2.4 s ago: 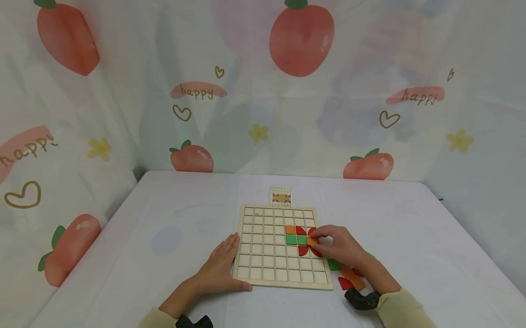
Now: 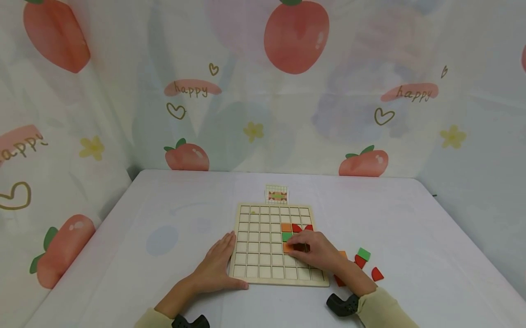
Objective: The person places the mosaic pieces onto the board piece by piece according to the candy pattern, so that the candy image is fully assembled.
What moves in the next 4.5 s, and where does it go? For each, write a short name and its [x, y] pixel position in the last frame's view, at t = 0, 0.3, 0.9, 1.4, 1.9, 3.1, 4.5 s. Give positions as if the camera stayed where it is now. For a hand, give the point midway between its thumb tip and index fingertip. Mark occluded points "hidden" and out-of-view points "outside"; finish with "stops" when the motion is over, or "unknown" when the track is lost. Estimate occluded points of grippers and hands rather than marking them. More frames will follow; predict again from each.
orange square tile: [343, 253] [343, 253] hidden hidden hidden [341, 256] [326, 244]
right hand: [297, 248] [297, 247] [308, 246] [322, 244] [333, 246] [348, 256] [333, 243]

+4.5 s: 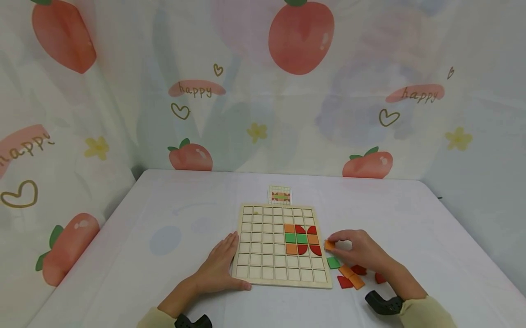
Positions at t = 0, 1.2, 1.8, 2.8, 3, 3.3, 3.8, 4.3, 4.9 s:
orange square tile: [330, 245] [295, 232] [283, 229] [278, 228] stops
right hand: [336, 245] [301, 233] [292, 228] [286, 228] [286, 229] [291, 228] [315, 232] [340, 244] [362, 250]

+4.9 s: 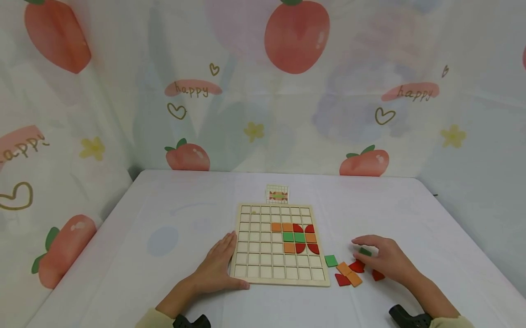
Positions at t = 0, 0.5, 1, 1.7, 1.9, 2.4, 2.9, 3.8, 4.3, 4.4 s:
green square tile: [365, 252] [364, 252] [365, 251] [364, 249] [354, 245] [331, 239] [314, 235] [290, 236] [282, 236] [280, 236]
right hand: [359, 248] [370, 252] [372, 250] [371, 250] [362, 245] [340, 237] [322, 235] [300, 236] [291, 235] [289, 236]

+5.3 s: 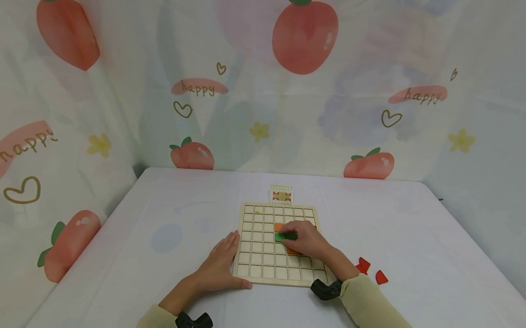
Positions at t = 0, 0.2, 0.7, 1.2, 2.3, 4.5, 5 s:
right hand: [288, 237] [288, 237] [297, 241] [314, 243] [353, 262] [354, 266] [356, 265]

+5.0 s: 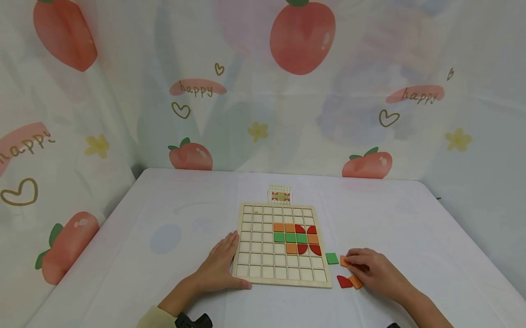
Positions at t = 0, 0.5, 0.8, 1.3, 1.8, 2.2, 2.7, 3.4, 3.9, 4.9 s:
orange square tile: [345, 261] [337, 255] [322, 250] [299, 248] [285, 248] [281, 248] stops
right hand: [355, 264] [345, 258] [331, 255] [308, 250] [294, 251] [291, 251] [288, 252] [292, 253] [315, 254] [360, 262]

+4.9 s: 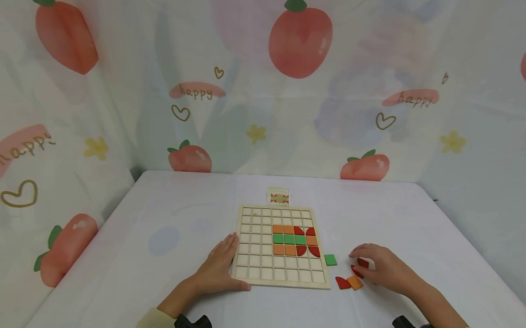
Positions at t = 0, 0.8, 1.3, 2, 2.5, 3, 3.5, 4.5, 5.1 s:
red quarter-circle tile: [362, 262] [363, 264] [363, 264] [359, 259] [336, 250] [314, 242] [299, 238] [282, 236] [272, 231]
right hand: [358, 263] [367, 267] [369, 267] [366, 262] [344, 253] [322, 244] [308, 241] [290, 238] [281, 232]

